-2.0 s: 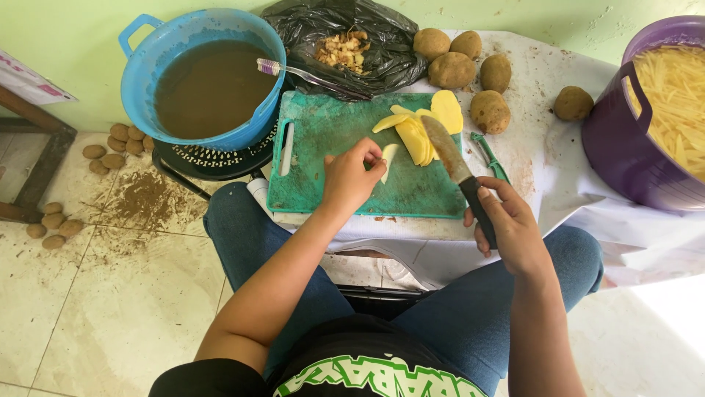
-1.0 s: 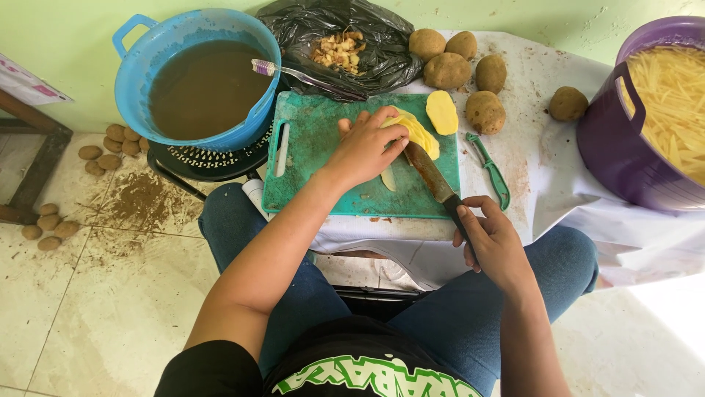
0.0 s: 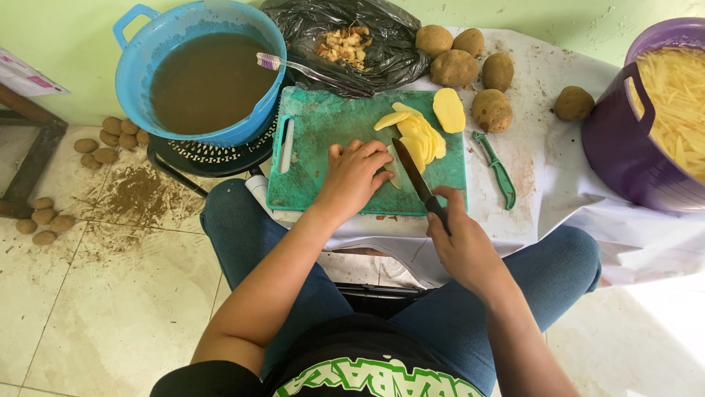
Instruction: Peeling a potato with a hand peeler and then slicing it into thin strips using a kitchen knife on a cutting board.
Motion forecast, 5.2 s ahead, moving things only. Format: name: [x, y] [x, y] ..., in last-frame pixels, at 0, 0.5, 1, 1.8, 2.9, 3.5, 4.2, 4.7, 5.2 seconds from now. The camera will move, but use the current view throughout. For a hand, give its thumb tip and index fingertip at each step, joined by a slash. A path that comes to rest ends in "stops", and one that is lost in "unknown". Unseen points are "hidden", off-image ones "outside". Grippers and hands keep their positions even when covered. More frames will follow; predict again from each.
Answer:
kitchen knife with black handle: [422, 189] [409, 176] [417, 194] [412, 177] [414, 178] [433, 217] [408, 176] [438, 222] [412, 182]
right hand: [433, 218]/[435, 196] [420, 204]/[414, 175] [437, 235]/[428, 203] [426, 203]/[418, 177] [432, 207]/[425, 184] [454, 259]/[446, 228] [424, 209]/[417, 179] [461, 264]/[453, 232] [431, 210]/[423, 182]

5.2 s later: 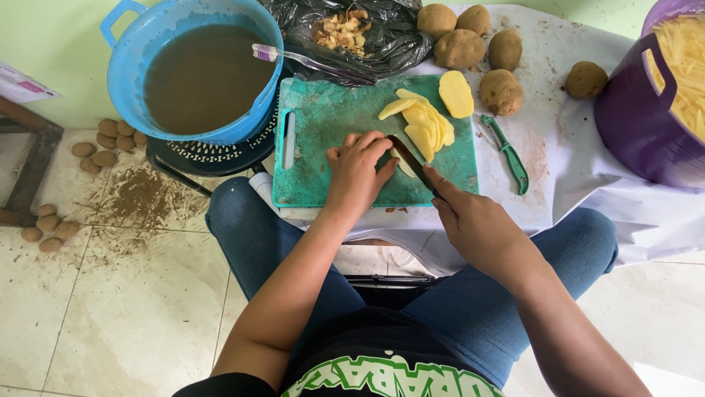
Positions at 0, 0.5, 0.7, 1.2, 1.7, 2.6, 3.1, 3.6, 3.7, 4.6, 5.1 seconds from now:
kitchen knife with black handle: [420, 173] [436, 203] [447, 214] [419, 174] [432, 200] [416, 175] [445, 201] [417, 180] [415, 178] [441, 181] [456, 191]
left hand: [395, 158]/[391, 149] [396, 161]/[389, 153] [395, 162]/[389, 154] [395, 156]/[388, 151] [391, 162]/[386, 157] [391, 161]/[386, 158] [390, 161]/[388, 158] [389, 162]/[385, 158] [389, 162]/[384, 158] [396, 170]/[396, 162] [405, 161]/[407, 167]
right hand: [442, 202]/[431, 173] [462, 244]/[449, 213] [477, 253]/[465, 221] [438, 203]/[427, 174] [459, 244]/[445, 210] [439, 209]/[426, 182] [470, 239]/[456, 201] [435, 211]/[425, 182] [434, 212]/[424, 183] [458, 205]/[448, 169] [471, 211]/[462, 175]

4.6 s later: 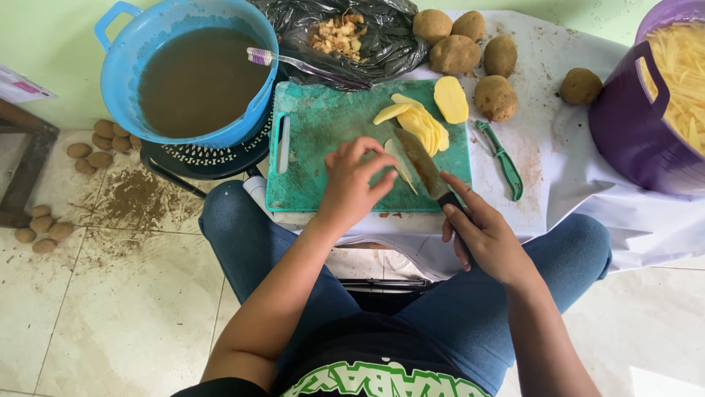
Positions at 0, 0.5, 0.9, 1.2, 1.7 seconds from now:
kitchen knife with black handle: [436, 185] [451, 195] [460, 198] [454, 192] [445, 192]
left hand: [392, 173]/[392, 165] [401, 164]/[403, 170] [378, 162]/[382, 157] [384, 157]/[384, 160] [388, 148]/[391, 151]
right hand: [453, 209]/[444, 173] [467, 215]/[457, 179] [484, 216]/[465, 187] [470, 205]/[450, 179] [464, 203]/[441, 176]

